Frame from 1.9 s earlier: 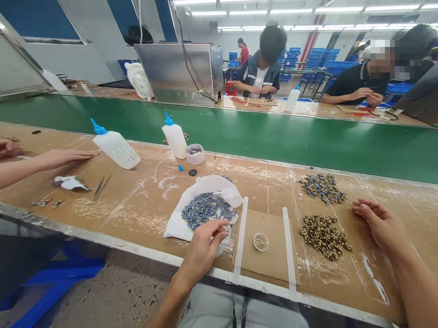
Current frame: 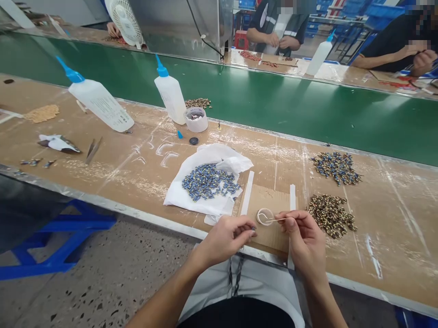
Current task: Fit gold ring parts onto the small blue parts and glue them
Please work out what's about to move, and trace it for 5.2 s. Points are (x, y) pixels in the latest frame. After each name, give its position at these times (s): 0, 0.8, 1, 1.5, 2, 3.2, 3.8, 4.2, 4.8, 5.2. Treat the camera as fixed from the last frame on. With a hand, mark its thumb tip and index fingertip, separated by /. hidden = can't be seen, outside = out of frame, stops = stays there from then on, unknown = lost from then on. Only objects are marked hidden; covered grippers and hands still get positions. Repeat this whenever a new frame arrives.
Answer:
small blue part: (254, 231) (256, 230) (257, 231) (256, 231) (255, 232) (254, 232) (274, 243) (277, 242) (275, 247) (278, 264)
thin wooden glue pick: (275, 220) (269, 228) (269, 230) (267, 230) (268, 216) stops
small gold ring part: hidden hidden hidden hidden hidden hidden (295, 236) (285, 239) (279, 244) (283, 260)
left hand: (253, 233)/(257, 235) (256, 236)/(260, 236) (256, 236)/(260, 236) (255, 235)/(260, 237) (253, 235)/(258, 238) (255, 233)/(255, 236) (275, 247)/(277, 247) (276, 244)/(277, 246) (271, 244)/(272, 251) (271, 258)/(274, 271)
right hand: (289, 219)/(287, 220) (282, 229)/(281, 229) (280, 231)/(278, 231) (278, 234)/(276, 232) (276, 222)/(273, 217) (346, 236)/(340, 229) (300, 244)/(292, 238) (289, 244)/(286, 240) (282, 248)/(280, 251) (285, 265)/(286, 275)

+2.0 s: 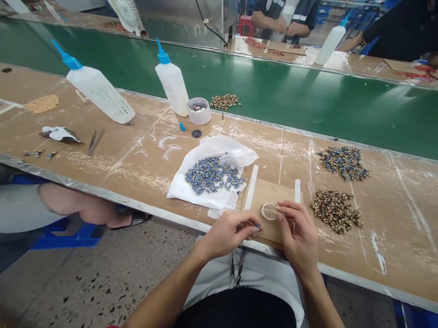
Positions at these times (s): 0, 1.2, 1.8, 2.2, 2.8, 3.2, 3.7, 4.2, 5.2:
small blue part: (258, 226) (257, 226) (278, 237) (281, 236) (278, 241) (283, 258) (294, 311) (314, 294) (291, 208)
small gold ring part: hidden hidden (299, 230) (289, 234) (283, 239) (287, 255) (297, 303) (326, 294) (299, 206)
left hand: (256, 230)/(261, 232) (259, 227)/(258, 230) (279, 241)/(281, 241) (280, 239)/(281, 240) (275, 238)/(276, 245) (275, 252)/(279, 265) (285, 307)/outside (308, 302)/(314, 303) (285, 203)/(281, 220)
right hand: (280, 216)/(276, 211) (350, 231)/(343, 224) (304, 238)/(296, 233) (293, 238)/(290, 235) (286, 243)/(284, 246) (289, 260)/(291, 270) (299, 311)/outside (335, 316)/(322, 293) (302, 213)/(296, 222)

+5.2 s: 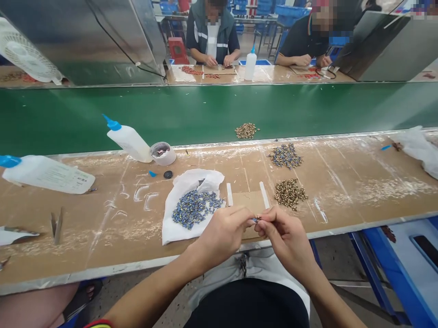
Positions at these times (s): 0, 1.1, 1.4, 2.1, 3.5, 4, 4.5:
small blue part: (255, 220) (292, 214) (301, 215) (303, 195) hidden hidden hidden
small gold ring part: (259, 217) (296, 214) (302, 212) (305, 195) hidden hidden hidden
small heap of gold ring parts: (246, 130) (246, 130) (246, 130) (246, 130) (246, 130) (246, 130) (303, 119)
left hand: (251, 219)/(253, 230) (288, 215)/(288, 230) (288, 215)/(292, 229) (304, 197)/(304, 211) (285, 140)/(283, 137) (285, 130)/(279, 123) (297, 124)/(293, 116)
right hand: (261, 221)/(260, 227) (299, 217)/(299, 221) (306, 215)/(312, 224) (319, 196)/(307, 181) (271, 158)/(282, 140) (300, 131)/(303, 122) (290, 120)/(290, 116)

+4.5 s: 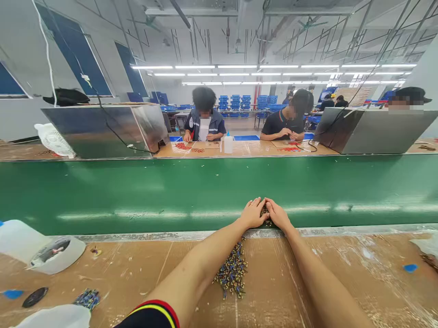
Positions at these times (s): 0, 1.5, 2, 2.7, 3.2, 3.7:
small heap of gold ring parts: (266, 216) (295, 279) (288, 308) outside hidden hidden
left hand: (271, 215)/(267, 201) (309, 283)/(306, 267) outside/(303, 313) outside outside outside
right hand: (264, 205)/(265, 200) (295, 273)/(296, 261) (284, 324)/(286, 303) outside outside outside

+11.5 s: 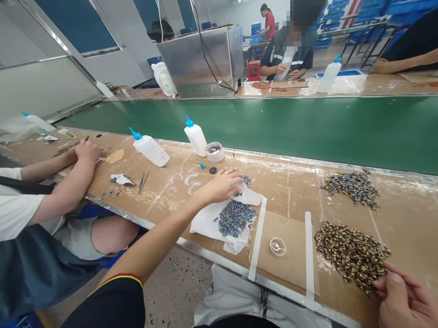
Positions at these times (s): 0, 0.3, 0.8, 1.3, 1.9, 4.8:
left hand: (240, 189)/(246, 184) (232, 203)/(229, 209) (236, 206)/(229, 212) (232, 188)/(229, 193) (233, 195)/(228, 199) (256, 187)/(260, 183)

